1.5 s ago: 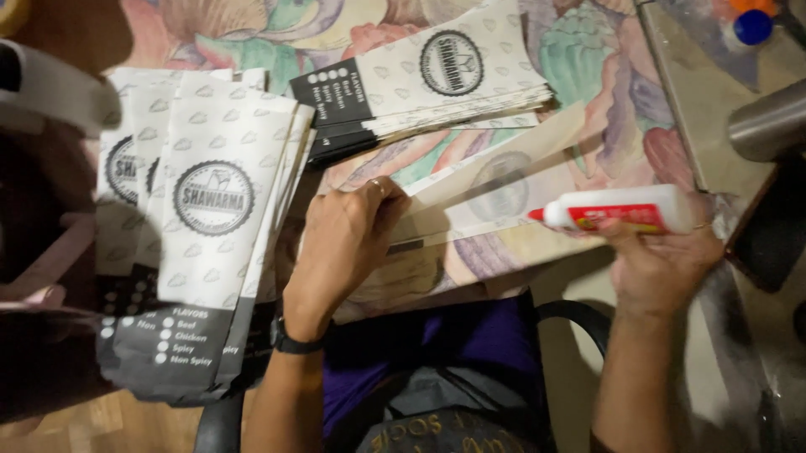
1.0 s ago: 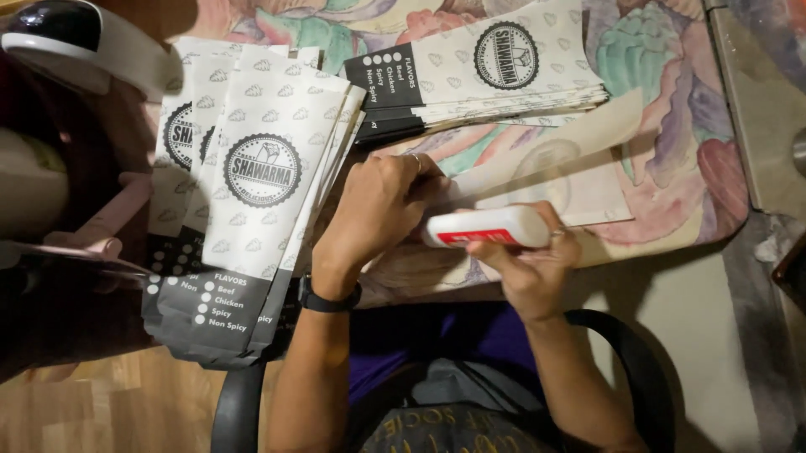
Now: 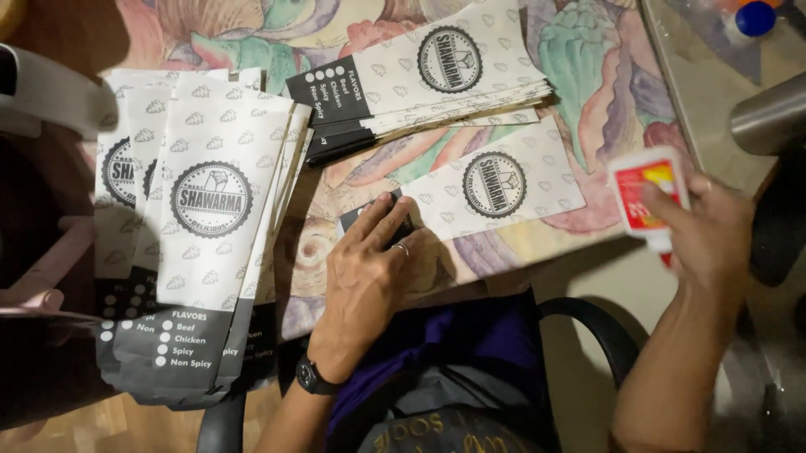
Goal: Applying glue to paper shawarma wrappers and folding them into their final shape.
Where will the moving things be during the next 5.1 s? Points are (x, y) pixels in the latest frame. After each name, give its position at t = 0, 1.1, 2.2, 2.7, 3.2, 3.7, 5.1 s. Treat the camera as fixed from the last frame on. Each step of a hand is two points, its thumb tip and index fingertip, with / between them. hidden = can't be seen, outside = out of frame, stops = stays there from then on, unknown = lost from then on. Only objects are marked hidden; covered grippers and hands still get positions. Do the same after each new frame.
white glue bottle with red cap: (651, 201) (653, 170) stops
printed paper shawarma wrapper: (463, 196) (465, 194) (461, 196) (457, 195) (459, 198) (461, 201) (204, 238)
printed paper shawarma wrapper: (417, 69) (417, 69) (417, 69) (417, 69) (417, 69) (417, 69) (469, 193)
left hand: (409, 242)/(420, 233) (421, 246)/(424, 249) (418, 280)/(438, 236) (429, 236)/(415, 251) (392, 239)/(357, 216) (384, 254)/(369, 215) (162, 293)/(99, 298)
right hand: (643, 187)/(654, 168) (545, 202)/(545, 210) (488, 214)/(489, 203) (475, 230)/(469, 154) (481, 233)/(480, 153) (438, 290)/(451, 211) (496, 234)/(491, 232)

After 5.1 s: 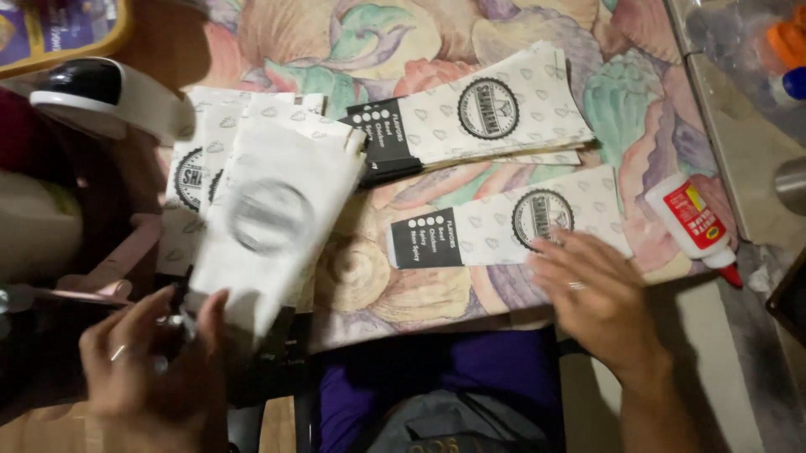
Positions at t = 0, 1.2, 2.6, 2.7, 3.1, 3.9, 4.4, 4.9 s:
white glue bottle with red cap: (694, 223) (635, 272) (480, 264) (474, 263) (709, 228) (701, 228) stops
printed paper shawarma wrapper: (262, 245) (242, 240) stops
printed paper shawarma wrapper: (510, 226) (514, 229) (513, 209) (512, 207) (509, 231) stops
left hand: (219, 292)/(167, 292) (447, 242)/(467, 243) (440, 216)/(449, 206) (441, 217)/(450, 204) (468, 272)/(476, 259) (453, 278)/(462, 266) (463, 282)/(480, 263) (471, 291)/(471, 286)
right hand: (535, 270)/(531, 267) (629, 275)/(658, 271) (471, 284)/(497, 266) (464, 282)/(489, 263) (729, 218)/(762, 209) (604, 256)/(596, 260) (600, 256)/(595, 261) (523, 258)/(520, 245)

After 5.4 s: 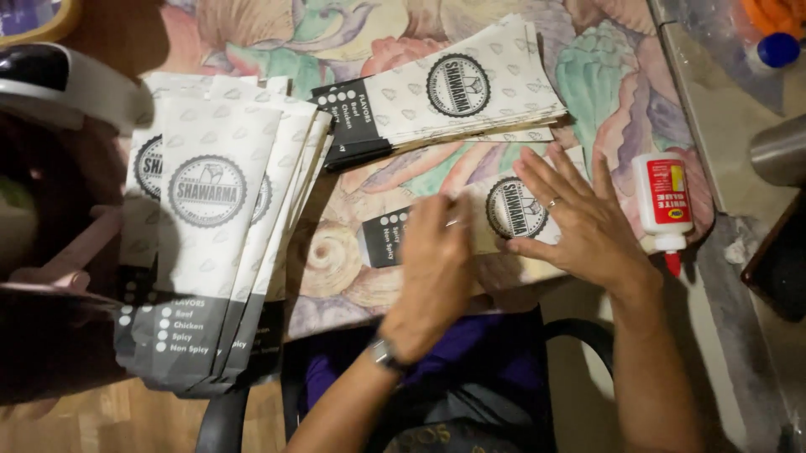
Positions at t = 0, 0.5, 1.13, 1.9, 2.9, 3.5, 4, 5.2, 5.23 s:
white glue bottle with red cap: (664, 204) (664, 204) (664, 204) (664, 204) (663, 192) (674, 240) (681, 226) (435, 252) (444, 251)
printed paper shawarma wrapper: (481, 215) (482, 214) (478, 215) (475, 256) (213, 239) stops
printed paper shawarma wrapper: (428, 96) (428, 96) (428, 96) (428, 96) (471, 209) (474, 214) (475, 211) (482, 194) (483, 192)
left hand: (463, 218)/(469, 207) (411, 250)/(378, 229) (391, 259)/(360, 218) (428, 309)/(427, 293) (435, 269)/(434, 243) (410, 235)/(424, 231) (412, 212)/(403, 220) (406, 208)/(406, 199) (405, 214)/(407, 202)
right hand: (503, 248)/(515, 166) (514, 249)/(534, 153) (524, 220)/(582, 143) (600, 209)/(607, 174) (656, 204)/(684, 155) (672, 251)/(727, 238) (674, 229)/(724, 236) (429, 273)/(460, 243) (447, 270)/(480, 242)

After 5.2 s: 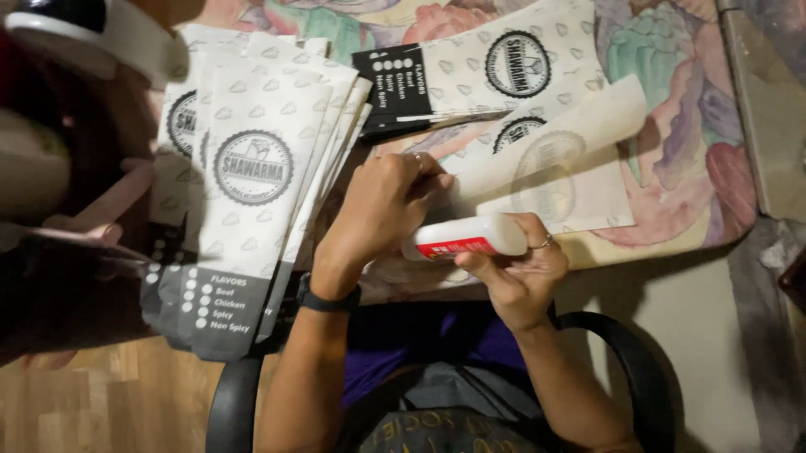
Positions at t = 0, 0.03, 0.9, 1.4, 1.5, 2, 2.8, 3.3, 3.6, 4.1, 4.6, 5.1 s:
white glue bottle with red cap: (466, 238) (475, 237) (703, 199) stops
printed paper shawarma wrapper: (516, 182) (517, 180) (508, 200) (510, 201) (511, 201) (509, 202) (509, 204) (507, 207) (505, 204) (506, 203) (505, 204) (497, 219)
left hand: (443, 189)/(443, 180) (442, 196)/(443, 184) (460, 247)/(466, 238) (462, 247)/(471, 243) (461, 245)/(468, 244) (476, 245)/(475, 238) (457, 251)/(476, 237) (478, 220)/(479, 194) (409, 243)/(413, 209) (459, 236)/(468, 188) (462, 252)/(484, 218) (482, 288)/(467, 241)
right hand: (458, 258)/(493, 230) (476, 257)/(512, 231) (586, 228)/(584, 224) (585, 224)/(585, 229) (588, 222)/(586, 228) (598, 216)/(586, 224) (519, 230)/(520, 210) (534, 241)/(537, 162) (549, 217)/(576, 143) (546, 215)/(580, 142) (502, 286)/(549, 180) (610, 244)/(670, 186)

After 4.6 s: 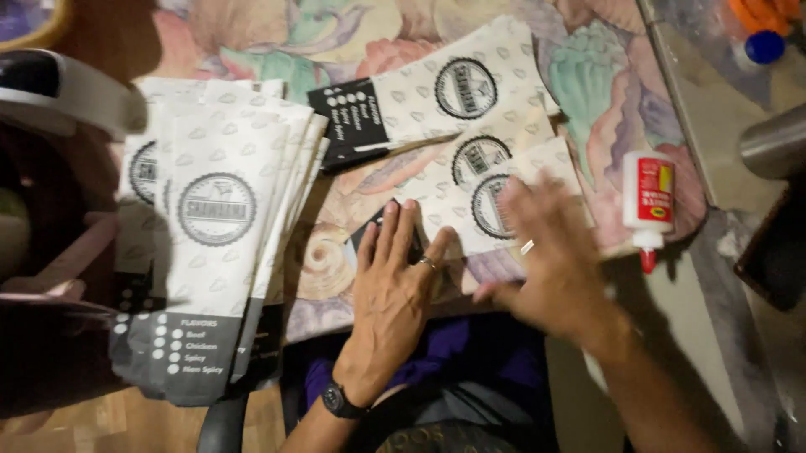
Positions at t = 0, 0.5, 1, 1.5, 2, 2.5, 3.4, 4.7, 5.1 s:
white glue bottle with red cap: (649, 201) (649, 201) (649, 201) (643, 203) (698, 213) (630, 201) (583, 210) (645, 189) (645, 191)
printed paper shawarma wrapper: (466, 218) (462, 232) (226, 235) (208, 235) stops
printed paper shawarma wrapper: (456, 174) (456, 174) (454, 188) (466, 208) (469, 208) (472, 208) (469, 208) (465, 223) (462, 224)
left hand: (431, 267)/(448, 232) (454, 301)/(434, 256) (195, 286)/(181, 285) (429, 271)/(422, 240) (436, 269)/(430, 239) (409, 231)/(402, 236) (405, 229)/(389, 229) (414, 270)/(417, 257) (395, 270)/(408, 254)
right hand: (470, 298)/(502, 191) (570, 246)/(617, 186) (487, 245)/(482, 195) (644, 195)/(664, 190) (687, 222)/(735, 188) (615, 199)/(652, 188) (581, 210)/(641, 162) (660, 176)/(668, 160) (543, 241)/(533, 240)

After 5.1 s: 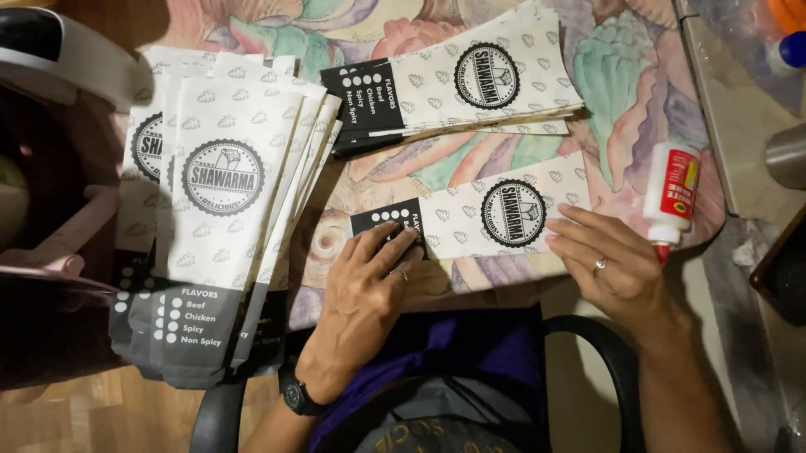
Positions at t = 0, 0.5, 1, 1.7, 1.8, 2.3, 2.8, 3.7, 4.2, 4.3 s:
printed paper shawarma wrapper: (476, 219) (476, 218) (477, 218) (479, 223) (479, 223) (473, 221) (476, 222) (303, 212) (201, 209) (201, 209)
printed paper shawarma wrapper: (451, 84) (451, 84) (451, 84) (451, 84) (451, 84) (451, 84) (451, 84) (449, 78) (492, 187) (492, 186)
left hand: (405, 262)/(419, 247) (406, 262)/(417, 251) (412, 262)/(417, 259) (450, 234)/(438, 218) (423, 240)/(405, 212) (371, 241)/(383, 224) (439, 258)/(441, 199) (241, 268)/(241, 252) (385, 245)/(380, 216) (404, 233)/(429, 203)
right hand: (560, 241)/(549, 240) (564, 237)/(550, 238) (527, 231)/(524, 228) (507, 258)/(514, 175) (507, 261)/(517, 173) (505, 257)/(526, 163) (505, 273)/(544, 192) (474, 139)/(460, 92) (631, 197)/(619, 191) (661, 205)/(708, 156)

